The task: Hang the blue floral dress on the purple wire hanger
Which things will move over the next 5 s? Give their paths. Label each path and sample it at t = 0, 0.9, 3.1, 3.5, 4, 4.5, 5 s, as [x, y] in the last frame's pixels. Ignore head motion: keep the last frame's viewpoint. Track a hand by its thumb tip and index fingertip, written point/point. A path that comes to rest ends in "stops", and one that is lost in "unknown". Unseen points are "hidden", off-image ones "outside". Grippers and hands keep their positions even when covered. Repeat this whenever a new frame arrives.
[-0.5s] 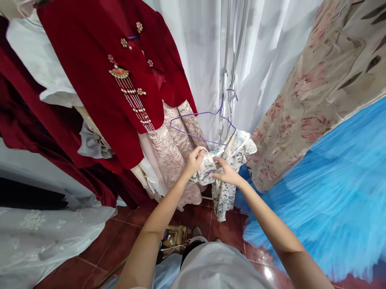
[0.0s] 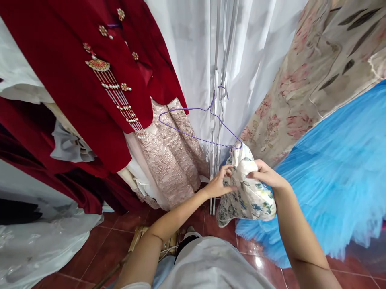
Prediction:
blue floral dress: [244, 191] [205, 159] [210, 160] [208, 158] [215, 158] stops
left hand: [236, 189]/[235, 168] [167, 147]/[170, 143] [187, 164]/[201, 165] [186, 169]/[184, 168] [213, 176]/[214, 180] [215, 182]/[215, 185] [214, 124]/[215, 127]
right hand: [244, 178]/[246, 179] [234, 127]/[235, 128] [217, 171]/[215, 171] [208, 161]/[210, 167] [215, 163]/[216, 171] [218, 122]/[218, 130] [215, 129]/[216, 137]

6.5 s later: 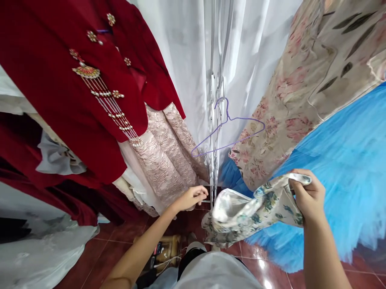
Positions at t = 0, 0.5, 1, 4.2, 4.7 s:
blue floral dress: [253, 213] [252, 210] [222, 183] [210, 164] [215, 159]
left hand: [208, 195]/[208, 196] [227, 216]/[229, 215] [194, 160]/[190, 161] [191, 189]/[194, 191] [210, 186]/[208, 182]
right hand: [286, 177]/[286, 175] [273, 179]/[272, 177] [263, 155]/[263, 157] [217, 171]/[219, 173] [213, 169]/[215, 174]

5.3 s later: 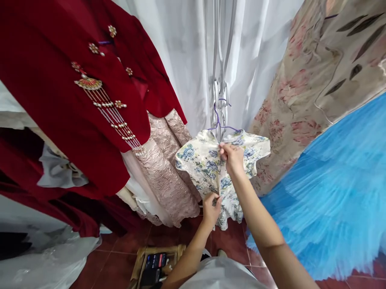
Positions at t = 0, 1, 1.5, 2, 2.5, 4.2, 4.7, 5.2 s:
blue floral dress: [220, 170] [222, 166] [216, 184] [229, 211] [217, 184] hidden [215, 173] [214, 174]
left hand: [221, 198]/[221, 203] [202, 127]/[204, 129] [184, 169]/[186, 170] [228, 210]/[224, 206] [189, 172]/[186, 177] unknown
right hand: [221, 144]/[222, 151] [218, 156]/[220, 164] [213, 189]/[216, 187] [243, 182]/[240, 185] [230, 133]/[230, 138] unknown

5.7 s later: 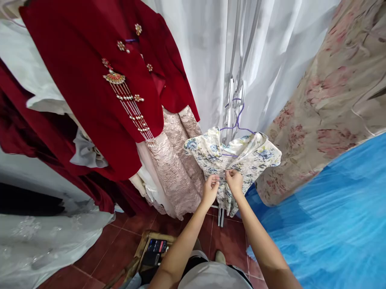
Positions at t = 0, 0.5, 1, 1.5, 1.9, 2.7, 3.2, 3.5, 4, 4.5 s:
blue floral dress: [228, 167] [226, 167] [225, 166] [228, 168] [223, 170] [219, 170] [220, 168] [221, 169] [225, 160] [225, 173]
left hand: [219, 183]/[218, 178] [218, 182]/[219, 176] [217, 183]/[219, 177] [223, 187]/[225, 187] [220, 189]/[218, 195] [217, 192]/[216, 196] [228, 202]/[224, 206] [215, 153]/[218, 146] [205, 120]/[206, 122] [185, 156]/[186, 158]
right hand: [225, 169]/[225, 172] [225, 173]/[225, 174] [222, 175]/[223, 178] [222, 186]/[223, 189] [223, 175]/[223, 182] [215, 181]/[218, 191] [224, 133]/[227, 142] [226, 142]/[226, 148] [221, 158]/[222, 162] [224, 184]/[225, 188]

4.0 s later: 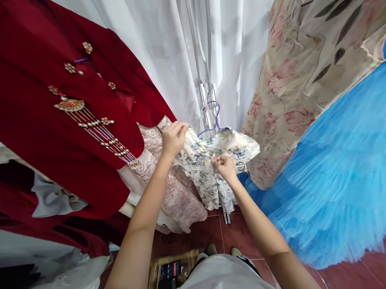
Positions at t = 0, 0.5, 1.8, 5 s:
blue floral dress: [216, 162] [220, 174] [216, 188] [214, 183]
left hand: [187, 129]/[189, 131] [176, 168]/[177, 171] [199, 170]/[205, 171] unknown
right hand: [212, 161]/[214, 164] [221, 185]/[223, 188] [227, 154]/[225, 154] [222, 187]/[218, 186]

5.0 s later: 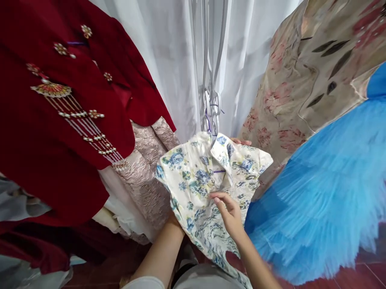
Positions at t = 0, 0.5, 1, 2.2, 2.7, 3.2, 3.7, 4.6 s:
blue floral dress: [208, 193] [213, 183] [211, 171] [207, 177] [207, 171] [206, 168] [219, 183] [228, 209]
right hand: [216, 198]/[211, 197] [216, 180]/[218, 179] [212, 176]/[213, 178] [210, 162]/[212, 167] [209, 153]/[209, 158] [209, 173]/[211, 178] [212, 198]/[210, 191] [242, 169]/[250, 173]

